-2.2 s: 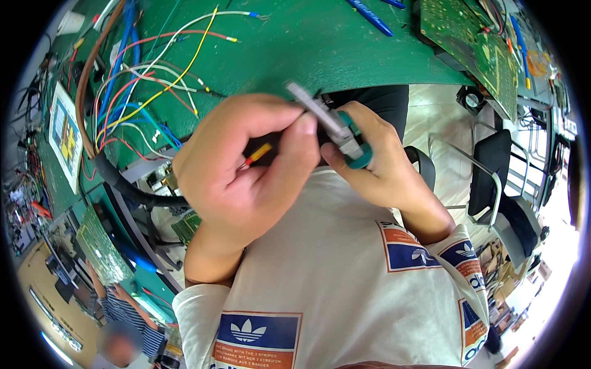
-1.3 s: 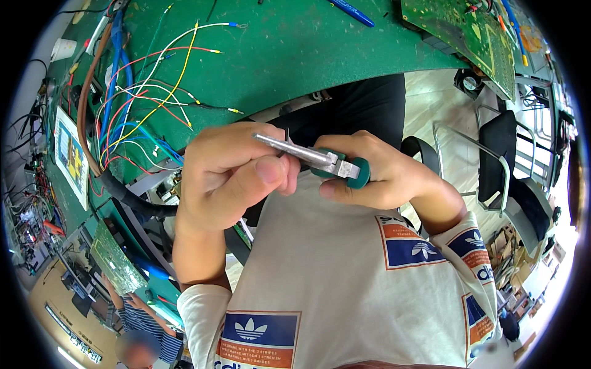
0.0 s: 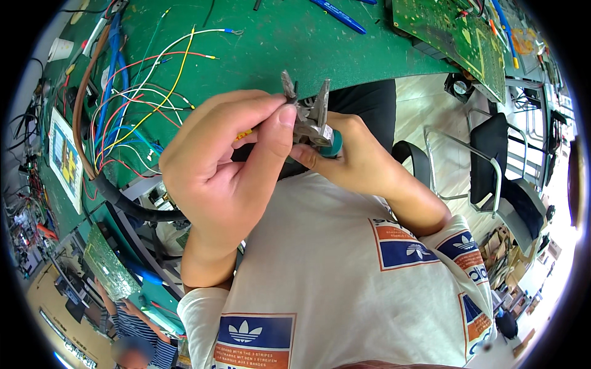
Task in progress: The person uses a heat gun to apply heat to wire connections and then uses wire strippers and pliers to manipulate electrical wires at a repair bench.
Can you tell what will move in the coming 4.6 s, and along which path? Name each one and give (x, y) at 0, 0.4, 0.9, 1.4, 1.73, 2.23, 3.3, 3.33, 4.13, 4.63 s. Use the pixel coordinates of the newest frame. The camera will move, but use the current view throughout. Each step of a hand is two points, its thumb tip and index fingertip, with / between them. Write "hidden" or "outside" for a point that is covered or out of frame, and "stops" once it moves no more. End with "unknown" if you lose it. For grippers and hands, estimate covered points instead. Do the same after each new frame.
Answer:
pliers with teal handles: (318, 132) (321, 137) (323, 135) (326, 132) (328, 131) (328, 127) (331, 130) (334, 137) (330, 159) (327, 160)
short black wire with yellow-green marker and red terminal: (262, 124) (254, 122) (255, 118) (259, 112) (257, 112) (258, 108) hidden hidden hidden (290, 142)
left hand: (281, 115)/(276, 100) (271, 112)/(267, 99) (270, 111)/(264, 96) (275, 110)/(268, 95) (274, 107)/(268, 97) (275, 103)/(272, 95) (286, 125)/(279, 121) (290, 134)/(282, 131) (296, 179)/(287, 181) (289, 158)/(294, 164)
right hand: (292, 158)/(289, 133) (297, 160)/(282, 112) (300, 150)/(291, 102) (304, 147)/(295, 101) (306, 148)/(297, 104) (303, 155)/(298, 121) (323, 145)/(322, 121) (329, 143)/(329, 120) (328, 162)/(326, 142) (310, 175)/(307, 154)

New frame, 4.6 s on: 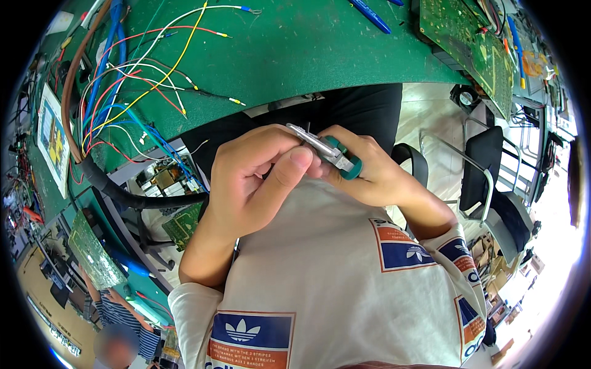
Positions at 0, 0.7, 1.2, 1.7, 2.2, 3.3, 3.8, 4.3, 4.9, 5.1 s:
pliers with teal handles: (336, 158) (331, 145) (336, 157) (334, 156) (339, 153) (336, 143) stops
short black wire with yellow-green marker and red terminal: (306, 137) (304, 134) (297, 133) (294, 130) hidden (300, 121) (295, 127) (293, 128) (289, 124) (287, 120)
left hand: (305, 154)/(307, 161) (298, 144)/(299, 142) (291, 143)/(295, 142) (290, 141)/(291, 139) (300, 130)/(298, 136) (306, 129)/(295, 125) (302, 137)/(293, 135) (299, 139)/(283, 129) (280, 129)/(278, 122) (284, 128)/(282, 119)
right hand: (317, 173)/(315, 149) (320, 156)/(314, 128) (318, 175)/(303, 121) (320, 171)/(304, 119) (319, 174)/(313, 139) (315, 163)/(313, 140) (318, 164)/(305, 118) (318, 162)/(307, 116) (318, 166)/(314, 131) (318, 166)/(319, 139)

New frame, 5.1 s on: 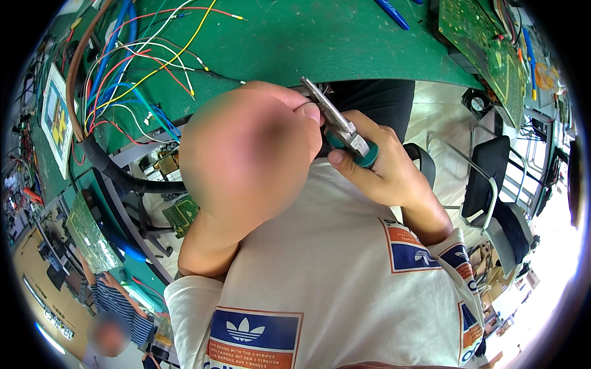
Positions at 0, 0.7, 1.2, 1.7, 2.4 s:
left hand: (298, 114)/(296, 104) (317, 96)/(314, 90) (316, 114)/(308, 105) (317, 108)/(313, 125) (316, 122)/(316, 120)
right hand: (329, 158)/(331, 131) (322, 160)/(322, 141) (332, 154)/(332, 130) (328, 176)/(322, 154) (324, 163)/(325, 126)

